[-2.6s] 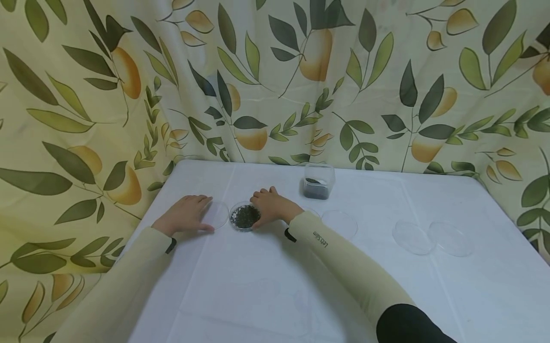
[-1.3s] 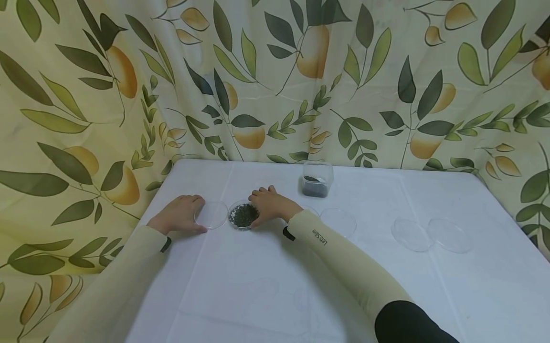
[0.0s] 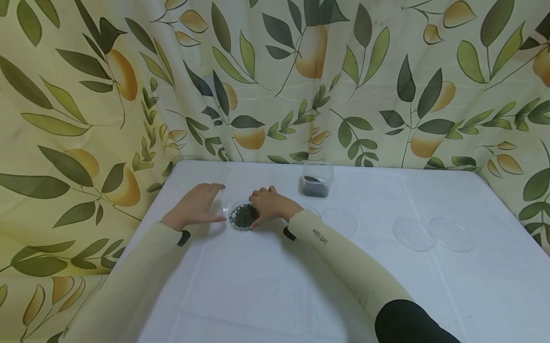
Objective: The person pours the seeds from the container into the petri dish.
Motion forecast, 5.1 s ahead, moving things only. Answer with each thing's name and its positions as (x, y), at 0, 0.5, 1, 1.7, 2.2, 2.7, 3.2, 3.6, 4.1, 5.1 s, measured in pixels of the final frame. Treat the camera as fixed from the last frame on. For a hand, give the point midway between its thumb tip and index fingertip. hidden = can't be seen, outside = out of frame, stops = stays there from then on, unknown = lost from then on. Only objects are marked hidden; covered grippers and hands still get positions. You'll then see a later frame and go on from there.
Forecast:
clear round petri dish lid: (221, 207) (227, 205) (230, 206) (242, 210) stops
left hand: (235, 202) (243, 203) (248, 203) (257, 207) (260, 210) (263, 211) (264, 211) (264, 213) (262, 212) (273, 206)
right hand: (260, 215) (260, 214) (263, 216) (267, 214) (271, 210) (274, 208) (275, 200) (281, 195) (288, 189) (316, 180)

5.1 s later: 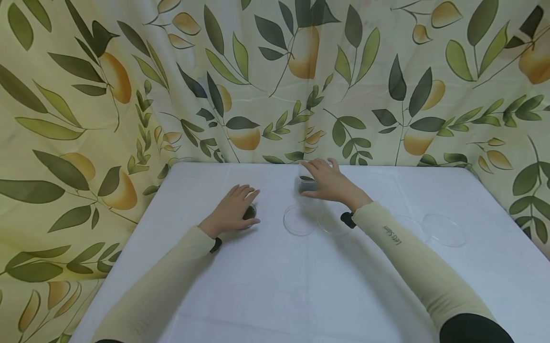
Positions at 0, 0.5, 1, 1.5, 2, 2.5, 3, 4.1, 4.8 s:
left hand: (269, 206) (290, 209) (301, 212) (303, 214) (303, 216) stops
right hand: (311, 179) (321, 174) (328, 174) (336, 173) (335, 175) (333, 176) (330, 177) stops

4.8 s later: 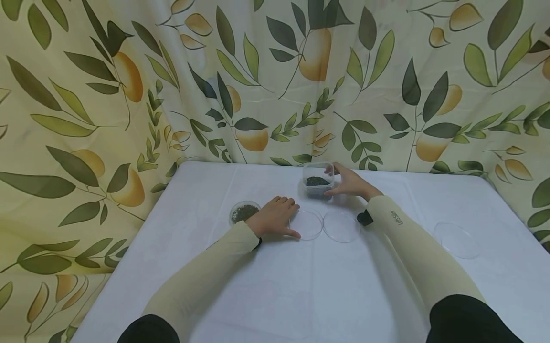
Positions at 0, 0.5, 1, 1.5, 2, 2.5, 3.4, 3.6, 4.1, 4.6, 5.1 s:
clear square plastic seed container: (319, 180) (322, 179) (326, 180) (328, 181) (330, 182) (330, 187) (328, 197) (327, 199) stops
right hand: (335, 182) (339, 182) (342, 179) (344, 182) (347, 183) (348, 189) (347, 199) stops

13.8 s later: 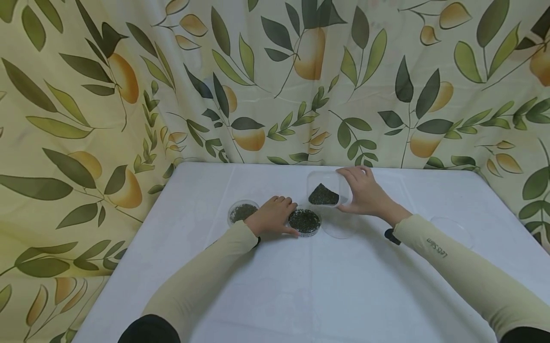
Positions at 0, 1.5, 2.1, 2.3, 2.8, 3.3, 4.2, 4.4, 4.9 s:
clear square plastic seed container: (327, 190) (330, 183) (329, 184) (329, 183) (333, 183) stops
right hand: (347, 189) (348, 181) (348, 181) (349, 181) (352, 181) (355, 180) (358, 181) (360, 181) (357, 185)

